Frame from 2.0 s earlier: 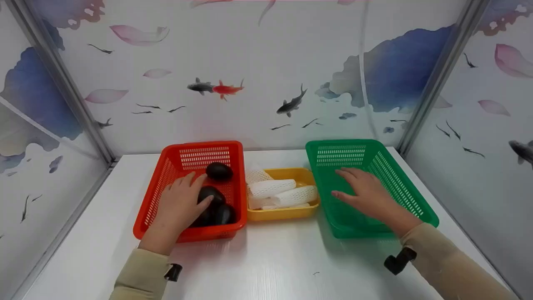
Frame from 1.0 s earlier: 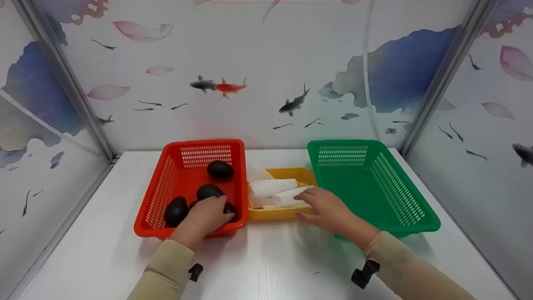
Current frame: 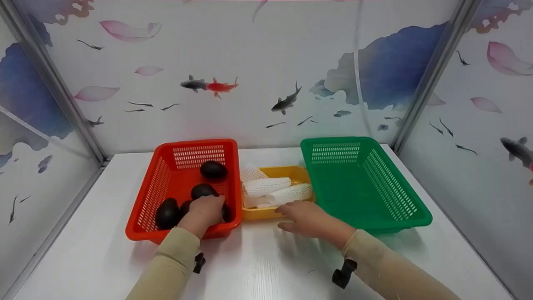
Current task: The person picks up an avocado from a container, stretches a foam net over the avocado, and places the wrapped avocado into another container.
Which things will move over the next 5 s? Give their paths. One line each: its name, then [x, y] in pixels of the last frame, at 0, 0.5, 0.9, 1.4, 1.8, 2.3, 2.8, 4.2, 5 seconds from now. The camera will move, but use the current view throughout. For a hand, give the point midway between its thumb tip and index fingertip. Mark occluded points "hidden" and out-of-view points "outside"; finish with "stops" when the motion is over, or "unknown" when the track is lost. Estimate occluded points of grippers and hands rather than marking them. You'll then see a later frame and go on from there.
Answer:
dark avocado: [224, 212] [223, 207] [220, 194] [224, 186] [243, 191] [260, 198] [268, 197] [281, 227] [278, 238]
left hand: [228, 213] [231, 209] [229, 193] [236, 183] [251, 189] [265, 196] [270, 195] [281, 225] [277, 237]
right hand: [281, 221] [279, 220] [279, 216] [276, 215] [274, 211] [277, 208] [284, 204] [296, 228] [292, 235]

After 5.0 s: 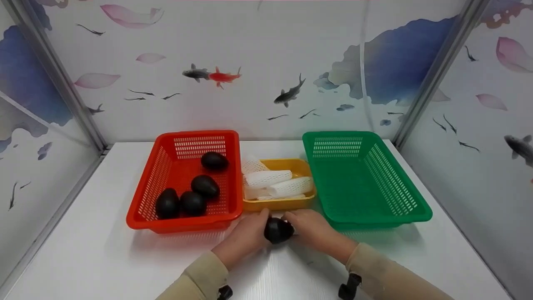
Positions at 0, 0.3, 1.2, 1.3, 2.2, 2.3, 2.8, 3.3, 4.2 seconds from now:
left hand: [277, 229] [277, 232] [277, 227] [277, 227] [285, 207] [285, 205] [284, 197] [279, 196] [280, 191]
right hand: [292, 228] [293, 229] [292, 226] [291, 226] [293, 203] [293, 200] [291, 193] [291, 192] [290, 187]

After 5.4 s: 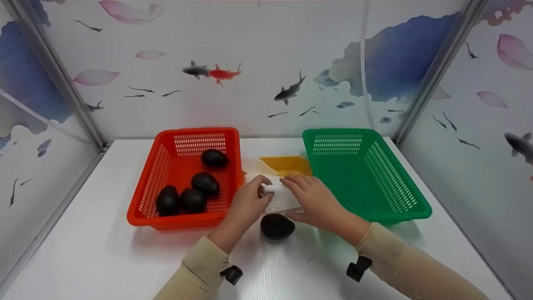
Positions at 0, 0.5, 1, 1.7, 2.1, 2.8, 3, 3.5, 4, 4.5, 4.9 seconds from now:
dark avocado: [277, 227] [277, 227] [277, 227] [277, 227] [278, 226] [280, 223] [279, 220] [278, 218] [275, 212] [279, 213] [281, 213]
white foam net sleeve: [282, 198] [285, 206] [287, 214] [296, 215] [298, 212] [306, 211] [307, 210] [310, 212] [314, 212] [308, 210] [301, 211]
left hand: [277, 190] [284, 197] [285, 205] [281, 219] [282, 226] [284, 223] [285, 221] [282, 218] [278, 214] [282, 214] [284, 213]
right hand: [287, 198] [288, 203] [292, 212] [299, 213] [303, 208] [313, 209] [313, 209] [316, 211] [318, 212] [314, 211] [306, 212]

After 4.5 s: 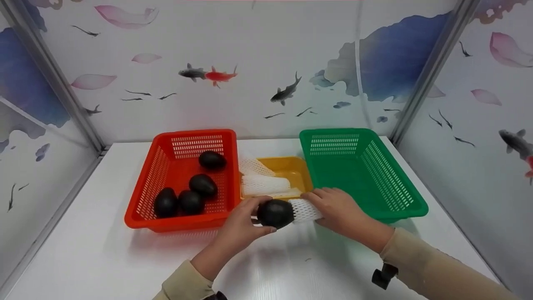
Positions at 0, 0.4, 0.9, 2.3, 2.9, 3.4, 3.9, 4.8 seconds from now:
white foam net sleeve: [305, 210] [297, 211] [294, 212] [291, 210] [290, 212] [288, 214] stops
right hand: [311, 210] [303, 212] [296, 212] [289, 210] [291, 212] [290, 214] [286, 212] [280, 214]

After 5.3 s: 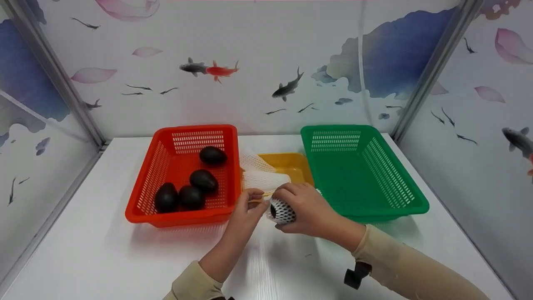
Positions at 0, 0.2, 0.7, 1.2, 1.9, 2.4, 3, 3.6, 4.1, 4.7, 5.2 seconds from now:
dark avocado: [284, 210] [283, 212] [280, 208] [269, 188] [277, 189] [278, 185] [286, 179] [315, 178] [342, 167] [345, 165] [359, 163]
white foam net sleeve: [284, 211] [282, 212] [277, 208] [266, 179] [274, 182] [275, 178] [279, 171] [306, 174] [334, 164] [340, 160] [355, 158]
left hand: [272, 198] [279, 197] [274, 193] [269, 188] [268, 185] [273, 185] [282, 184] [307, 189] [343, 216] [347, 217] [358, 209]
right hand: [278, 214] [277, 215] [277, 211] [287, 194] [297, 191] [299, 188] [294, 178] [318, 175] [344, 162] [347, 160] [360, 157]

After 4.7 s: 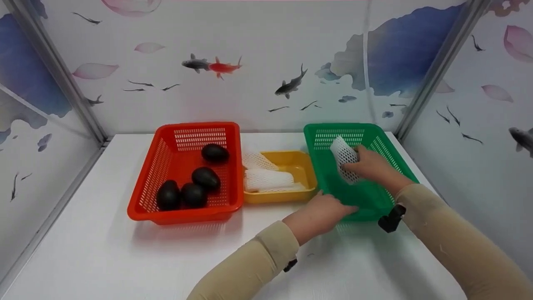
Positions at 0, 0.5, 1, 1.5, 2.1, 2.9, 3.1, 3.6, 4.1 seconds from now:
dark avocado: [349, 164] [363, 162] [369, 167] [368, 168] [370, 169] [332, 169] stops
white foam net sleeve: [346, 160] [361, 158] [366, 162] [365, 164] [368, 166] [332, 163] stops
left hand: [351, 217] [362, 208] [355, 213] [355, 212] [352, 216] [327, 202] [311, 198] [268, 192] [231, 192]
right hand: [350, 159] [364, 156] [369, 165] [370, 168] [368, 158] [343, 160] [336, 161] [313, 174] [296, 185]

